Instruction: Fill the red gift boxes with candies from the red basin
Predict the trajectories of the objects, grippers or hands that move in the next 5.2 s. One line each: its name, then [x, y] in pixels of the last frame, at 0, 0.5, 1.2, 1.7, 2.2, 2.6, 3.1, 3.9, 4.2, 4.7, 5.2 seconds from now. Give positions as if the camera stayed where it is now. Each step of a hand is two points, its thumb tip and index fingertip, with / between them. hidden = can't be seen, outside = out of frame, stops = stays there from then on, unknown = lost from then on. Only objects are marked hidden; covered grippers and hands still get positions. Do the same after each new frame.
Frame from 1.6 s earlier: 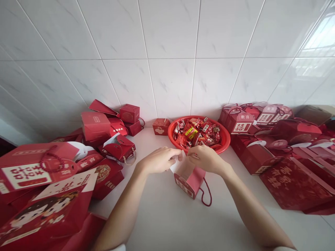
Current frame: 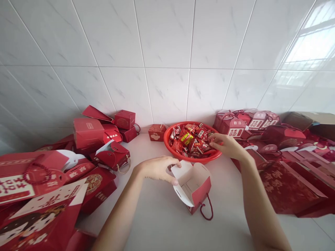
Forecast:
left hand: [177, 185]/[180, 169] [179, 173]/[180, 166] [198, 151]/[195, 152] [200, 149]/[195, 148] [202, 136]/[197, 138] [203, 139]/[204, 136] [192, 159]/[202, 155] [191, 137]/[194, 136] [186, 138]/[191, 130] [190, 158]/[194, 156] [192, 145]/[191, 144]
right hand: [211, 144]/[207, 142] [202, 153]/[198, 150] [207, 130]/[207, 133] [208, 132]/[211, 130] [208, 131]/[208, 126] [204, 133]/[204, 131] [213, 128]/[215, 130] stops

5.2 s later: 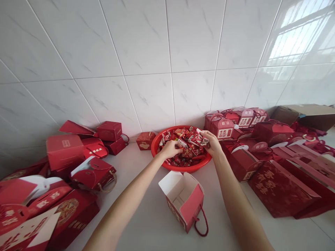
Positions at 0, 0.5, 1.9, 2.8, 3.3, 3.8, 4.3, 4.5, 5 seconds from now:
red gift box with red cord handle: [183, 199] [183, 199] [184, 201] [188, 202] [173, 200] [171, 204] [170, 205] [170, 203] [171, 201]
handful of red wrapped candies: [198, 139] [198, 139] [187, 149] [184, 203] [184, 203] hidden hidden hidden hidden
left hand: [182, 151]/[182, 151] [181, 161]/[188, 162] [178, 176]/[183, 170] [170, 191]/[171, 190] [158, 198]/[161, 196] [165, 214]/[165, 204] [166, 208]/[172, 190] [166, 207]/[166, 194] [167, 206]/[160, 194]
right hand: [199, 133]/[203, 134] [199, 133]/[203, 134] [185, 139]/[189, 139] [184, 178]/[180, 178] [190, 189]/[186, 180] [180, 185]/[177, 175] [178, 206]/[177, 200] [182, 193]/[187, 192] [184, 218]/[187, 203]

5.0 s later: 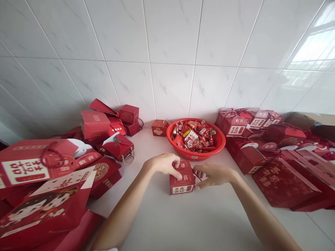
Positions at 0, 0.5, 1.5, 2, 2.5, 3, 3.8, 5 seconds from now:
red gift box with red cord handle: [182, 178] [188, 178] [272, 122] [252, 118] [253, 116] [253, 120] hidden [252, 124]
left hand: [181, 180]/[175, 170] [189, 176]/[183, 172] [210, 174]/[200, 180] [208, 180]/[199, 182] [209, 179]/[199, 182] [207, 179]/[199, 182] stops

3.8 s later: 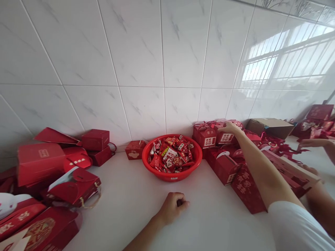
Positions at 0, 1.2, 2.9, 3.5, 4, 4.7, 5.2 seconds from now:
dark red gift box with twine handle: [75, 187] [75, 187] [84, 188] [156, 215] [161, 224] [171, 217] [175, 211]
left hand: [188, 204]/[182, 209] [189, 203]/[183, 208] [78, 172]/[86, 172] [156, 184]/[160, 185] [141, 240]/[156, 191] [154, 239]/[165, 205] [156, 221]/[164, 185]

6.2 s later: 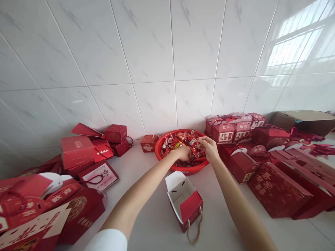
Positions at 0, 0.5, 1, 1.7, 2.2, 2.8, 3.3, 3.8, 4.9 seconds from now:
left hand: [187, 162]/[188, 161] [190, 162]/[188, 160] [188, 164]/[191, 163] [195, 149]/[194, 147] [198, 142]/[196, 141] [185, 131]/[191, 136] [184, 157]/[182, 157] [172, 156]/[181, 153] [173, 140]/[171, 142]
right hand: [198, 140]/[199, 140] [199, 140]/[200, 139] [199, 140]/[200, 140] [200, 140]/[200, 139] [200, 136]/[202, 135] [187, 141]/[188, 137] [198, 138]/[200, 136] [195, 140]/[197, 139] [195, 140]/[197, 139]

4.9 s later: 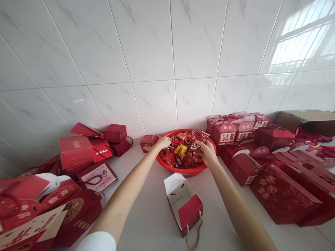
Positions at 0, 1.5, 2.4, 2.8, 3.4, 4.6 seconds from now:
handful of red wrapped candies: [198, 141] [195, 142] [197, 140] [198, 141] [197, 141] [171, 175]
left hand: [173, 140]/[171, 142] [179, 149]/[187, 149] [175, 146]/[173, 146] unknown
right hand: [195, 141]/[198, 139] [194, 142]/[196, 140] [194, 141]/[196, 140] [194, 142]/[196, 140] [193, 142]/[196, 141] [168, 183]/[172, 188]

